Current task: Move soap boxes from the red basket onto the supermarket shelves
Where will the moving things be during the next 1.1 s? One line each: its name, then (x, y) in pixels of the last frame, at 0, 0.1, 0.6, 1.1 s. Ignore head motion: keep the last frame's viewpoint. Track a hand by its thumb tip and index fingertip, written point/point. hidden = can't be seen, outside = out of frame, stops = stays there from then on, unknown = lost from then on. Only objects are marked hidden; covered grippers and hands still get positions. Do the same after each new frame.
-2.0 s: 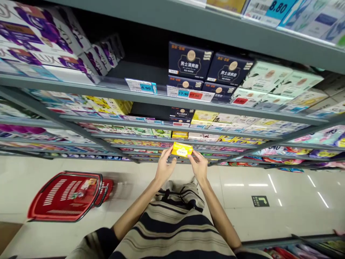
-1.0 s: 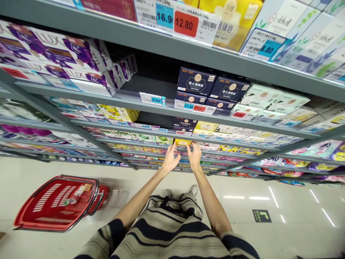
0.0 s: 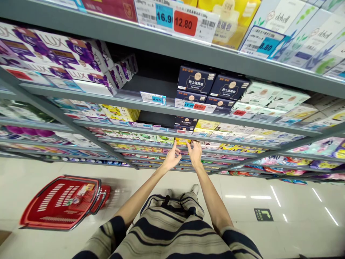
left hand: (180, 156)/(175, 140) (180, 156)/(175, 139) (173, 150)/(175, 148) (167, 147)/(166, 142)
right hand: (188, 143)/(190, 140) (188, 143)/(190, 140) (188, 148)/(188, 147) (182, 149)/(182, 146)

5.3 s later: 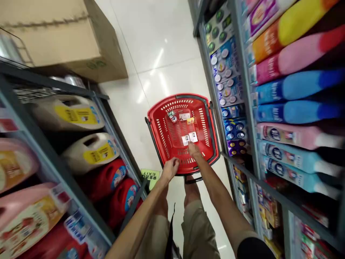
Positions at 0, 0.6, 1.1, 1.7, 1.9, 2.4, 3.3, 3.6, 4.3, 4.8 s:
left hand: (178, 162)/(180, 162) (181, 159)/(184, 158) (179, 151)/(180, 151) unknown
right hand: (185, 145)/(187, 142) (182, 117)/(181, 112) (178, 125)/(184, 116) unknown

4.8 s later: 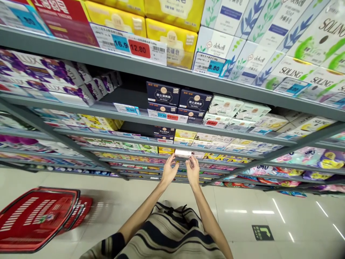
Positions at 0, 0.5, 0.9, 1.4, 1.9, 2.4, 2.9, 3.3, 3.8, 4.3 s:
left hand: (178, 163)/(175, 153) (179, 162)/(175, 152) (181, 162)/(176, 151) (181, 163)/(176, 151) (182, 162)/(176, 150) (183, 163)/(177, 151) (176, 162)/(171, 152) (168, 159)/(161, 149) (169, 161)/(162, 150) (167, 161)/(163, 153)
right hand: (188, 161)/(190, 155) (187, 161)/(191, 154) (186, 161)/(191, 153) (186, 161)/(190, 154) (186, 161)/(189, 153) (186, 161)/(189, 154) (186, 163)/(188, 156) (174, 161)/(174, 152) stops

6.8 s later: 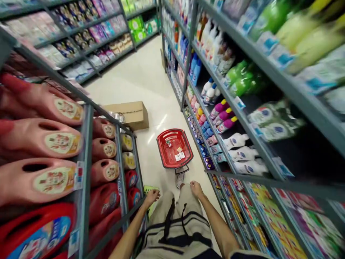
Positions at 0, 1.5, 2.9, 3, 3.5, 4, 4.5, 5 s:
yellow OMO soap box: (180, 150) (173, 142) outside outside hidden hidden hidden hidden
right hand: (188, 183)/(189, 182) (173, 142)/(176, 137) unknown

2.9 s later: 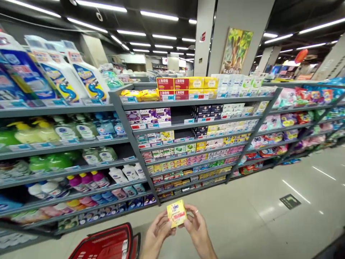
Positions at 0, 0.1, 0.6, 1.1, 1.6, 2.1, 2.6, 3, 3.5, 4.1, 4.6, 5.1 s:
yellow OMO soap box: (176, 214) (183, 211) (213, 188) (222, 174) (234, 180) (222, 183) (181, 184) (165, 174) (157, 172) (156, 171) (156, 169) (155, 168)
left hand: (170, 221)/(168, 212) (178, 217)/(175, 209) (209, 185)/(208, 184) (222, 172)/(219, 171) (236, 180)/(228, 179) (223, 185)/(216, 183) (178, 186)/(175, 183) (162, 175)/(161, 175) (155, 176)/(154, 174) (154, 176)/(151, 171) (155, 176)/(151, 170) (155, 173)/(151, 168)
right hand: (185, 221)/(183, 208) (192, 220)/(190, 204) (218, 195)/(219, 187) (229, 178)/(227, 173) (241, 181)/(237, 177) (228, 184)/(225, 180) (186, 184)/(186, 180) (169, 174)/(169, 172) (160, 172)/(159, 171) (158, 171)/(157, 170) stops

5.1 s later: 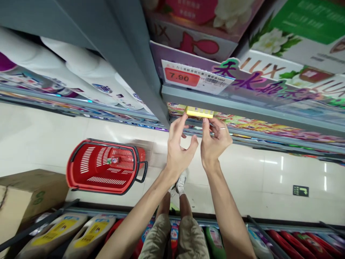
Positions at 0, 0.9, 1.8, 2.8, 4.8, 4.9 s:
left hand: (195, 135)/(189, 113) (198, 132)/(190, 112) (205, 133)/(192, 110) (186, 126)/(186, 120) (112, 218)/(110, 217) (110, 215)/(111, 214)
right hand: (207, 121)/(207, 118) (206, 117)/(205, 119) (206, 116)/(205, 118) (200, 127)/(202, 122) (178, 205)/(180, 202) (152, 192)/(155, 188)

